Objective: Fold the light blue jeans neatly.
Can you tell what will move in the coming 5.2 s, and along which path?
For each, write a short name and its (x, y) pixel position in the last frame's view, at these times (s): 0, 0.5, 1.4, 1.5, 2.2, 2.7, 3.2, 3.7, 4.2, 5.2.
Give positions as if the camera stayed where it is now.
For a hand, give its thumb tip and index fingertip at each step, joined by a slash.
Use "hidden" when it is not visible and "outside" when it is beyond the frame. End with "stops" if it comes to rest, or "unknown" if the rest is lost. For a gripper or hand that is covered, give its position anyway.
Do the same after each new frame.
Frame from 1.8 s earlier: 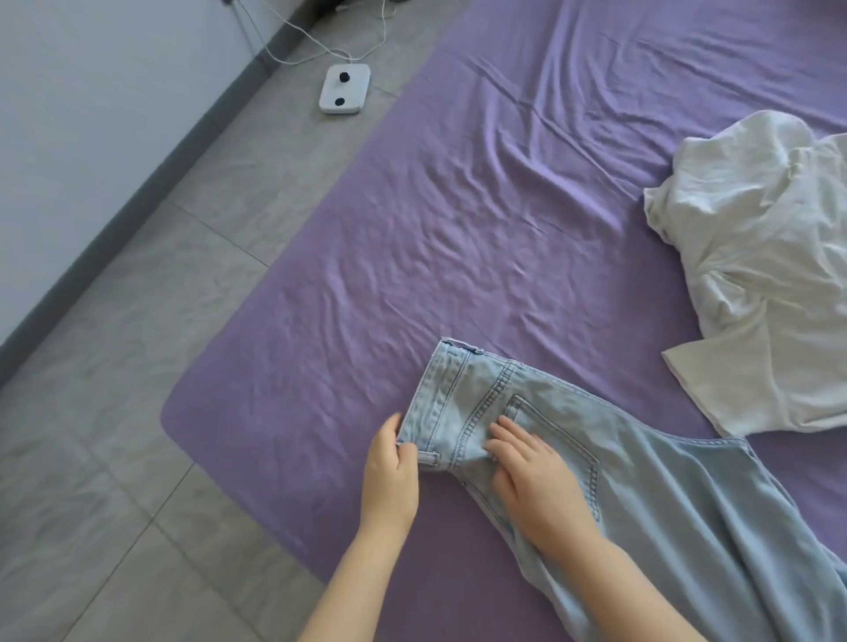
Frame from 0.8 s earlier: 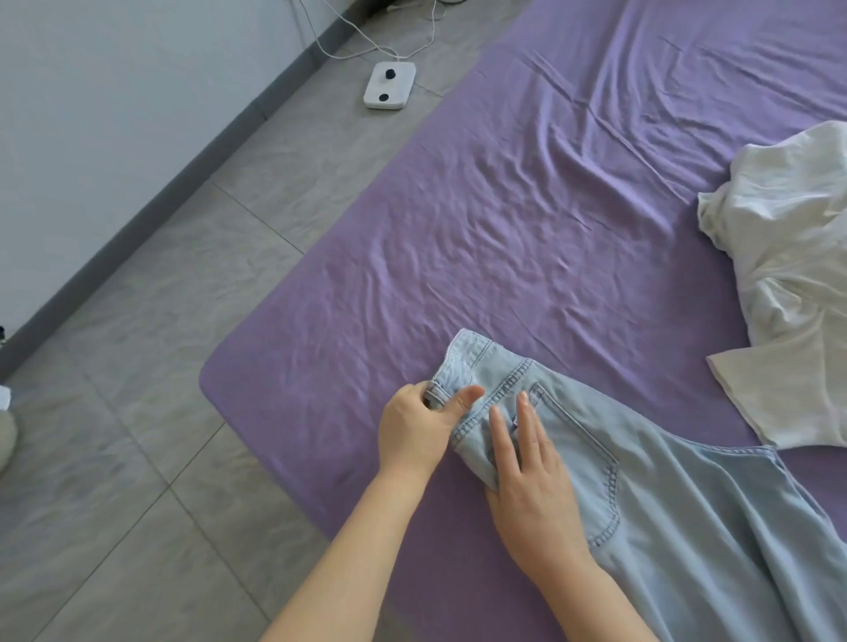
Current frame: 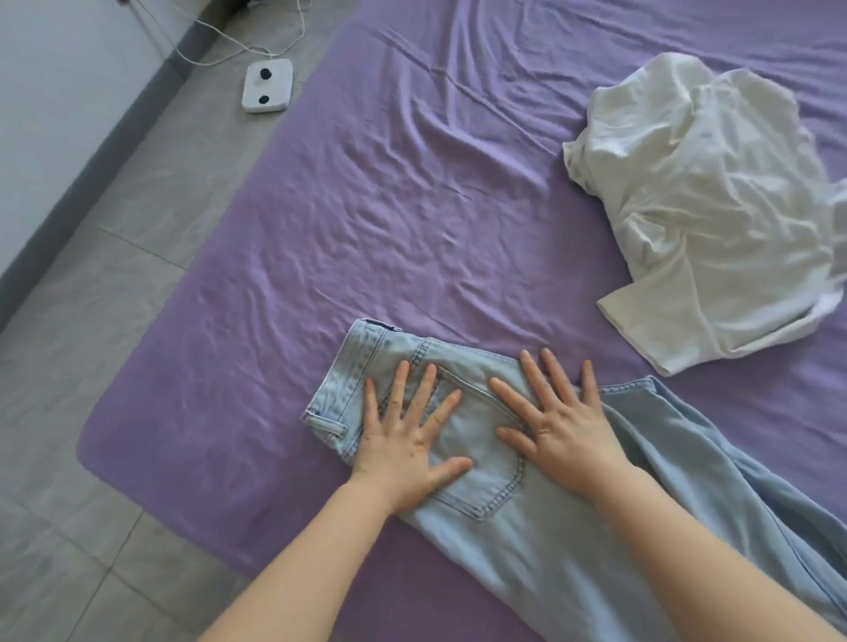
light blue jeans: (602, 510) (660, 569) outside outside outside (825, 604) (769, 571) (723, 542) (755, 561) outside
left hand: (468, 453)/(449, 386) (690, 476)/(721, 470) outside outside outside outside (838, 478)/(797, 450) (783, 412)/(783, 402) outside outside
right hand: (499, 417)/(497, 372) (783, 574)/(772, 517) outside outside outside outside outside outside outside outside

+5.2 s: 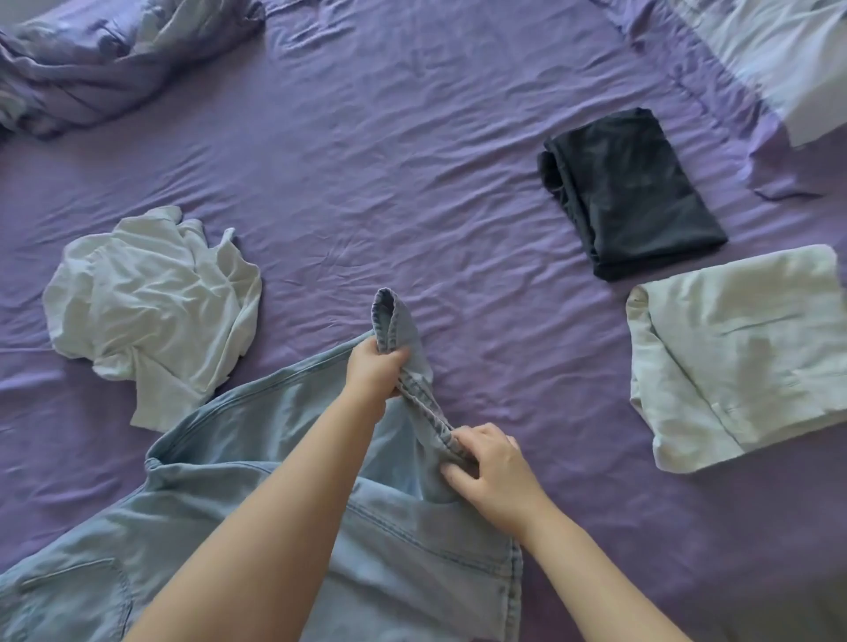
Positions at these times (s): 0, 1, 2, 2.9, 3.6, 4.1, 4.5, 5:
light blue jeans: (291, 529) (285, 547) (216, 555) (260, 496) (267, 500) (249, 512) (228, 509) (229, 505)
left hand: (405, 355)/(407, 349) (416, 431)/(442, 425) (366, 442)/(351, 448) (336, 379)/(328, 374) (300, 381)/(302, 388) (236, 442)/(236, 426) (173, 423)/(174, 425) (163, 418)/(189, 409)
right hand: (445, 462)/(441, 451) (521, 483)/(504, 465) (403, 450)/(419, 440) (434, 346)/(460, 330) (462, 365)/(479, 362) (286, 420)/(296, 415) (250, 421)/(251, 410) (288, 403)/(290, 384)

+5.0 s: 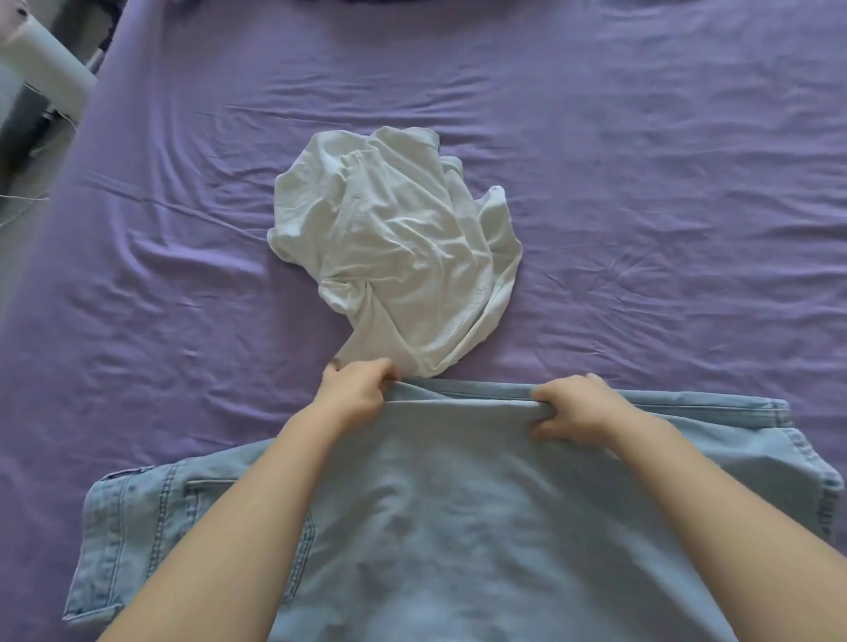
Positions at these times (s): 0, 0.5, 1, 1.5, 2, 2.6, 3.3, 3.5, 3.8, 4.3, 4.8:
light blue jeans: (437, 516) (455, 523) (498, 540) (500, 535) (505, 536) (518, 522) (500, 528) (483, 531) (486, 533) (504, 549) (511, 551)
left hand: (372, 375)/(394, 374) (480, 449)/(492, 442) (580, 430)/(576, 421) (606, 427)/(597, 424) (610, 428)/(600, 430) (603, 392)/(608, 405) (704, 629)/(698, 598) outside/(686, 617) (671, 637)/(681, 623) outside outside
right hand: (527, 427)/(553, 413) (687, 486)/(697, 434) (797, 483)/(794, 436) (789, 470)/(819, 462) (777, 450)/(776, 464) (822, 443)/(819, 448) (758, 550)/(824, 483) outside/(752, 589) outside/(800, 639) (819, 628)/(829, 605) outside

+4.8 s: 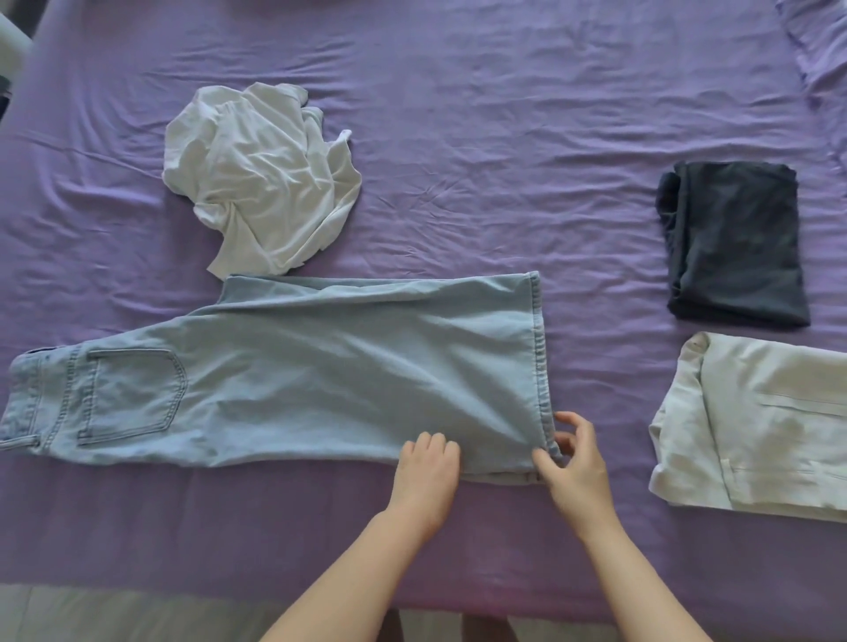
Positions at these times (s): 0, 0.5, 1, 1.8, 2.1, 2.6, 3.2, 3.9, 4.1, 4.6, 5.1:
left hand: (435, 501)/(448, 477) (382, 467)/(404, 445) (363, 529)/(387, 495) (333, 445)/(325, 431) (348, 482)/(344, 402) (332, 388)/(323, 402) (294, 281)/(311, 278) (326, 298)/(317, 293) (389, 308)/(363, 266) (438, 410)/(439, 368) (439, 478)/(430, 458)
right hand: (532, 452)/(550, 414) (524, 460)/(516, 442) (490, 515)/(476, 492) (350, 395)/(353, 386) (347, 357)/(350, 319) (364, 319)/(366, 298) (475, 298)/(462, 287) (414, 331)/(408, 305) (401, 325)/(410, 284) (494, 370)/(509, 353) (524, 461)/(540, 436)

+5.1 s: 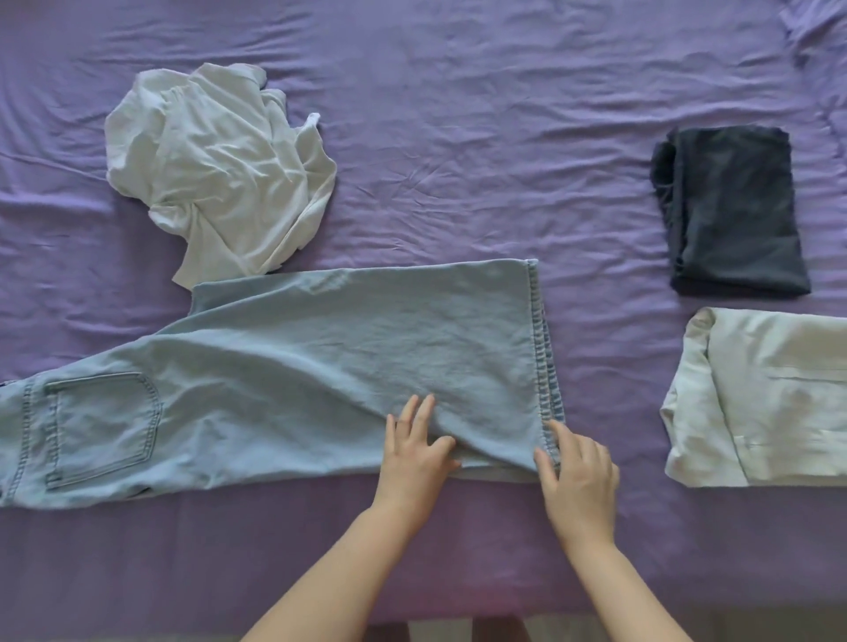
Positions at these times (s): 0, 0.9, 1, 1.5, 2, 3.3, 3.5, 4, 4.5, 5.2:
light blue jeans: (281, 384) (285, 388) (285, 388) (290, 393) (290, 393) (280, 387) (276, 388) (265, 392) (255, 393) (193, 398)
left hand: (450, 483)/(440, 464) (444, 494)/(439, 462) (425, 486)/(443, 443) (357, 468)/(331, 426) (273, 443)/(250, 412) (233, 392)/(201, 357) (244, 394)/(212, 357) (248, 420)/(220, 382) (179, 412)/(161, 392) (31, 424)/outside
right hand: (537, 457)/(552, 430) (560, 473)/(557, 458) (547, 472)/(533, 450) (405, 471)/(411, 464) (278, 414)/(302, 378) (206, 317)/(201, 300) (194, 302)/(209, 299) (202, 315)/(185, 291) (202, 418)/(212, 378) (45, 491)/(46, 451)

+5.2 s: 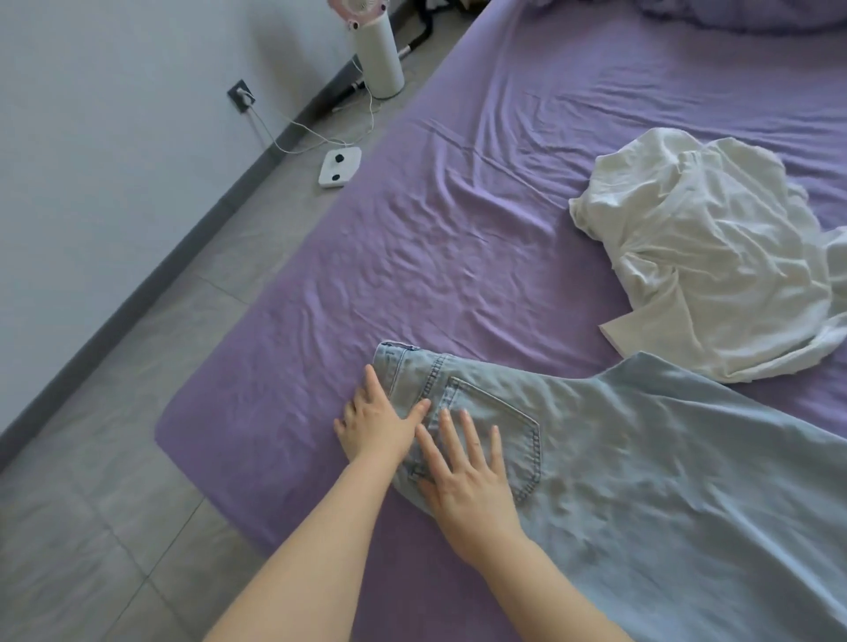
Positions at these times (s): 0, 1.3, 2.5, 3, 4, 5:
light blue jeans: (642, 496) outside outside outside outside outside
left hand: (426, 398)/(362, 363) (778, 587)/(845, 533) (703, 535)/(642, 460) (663, 509)/(586, 429) outside outside
right hand: (425, 480)/(429, 434) outside (791, 599)/(775, 549) (697, 549)/(708, 514) outside outside

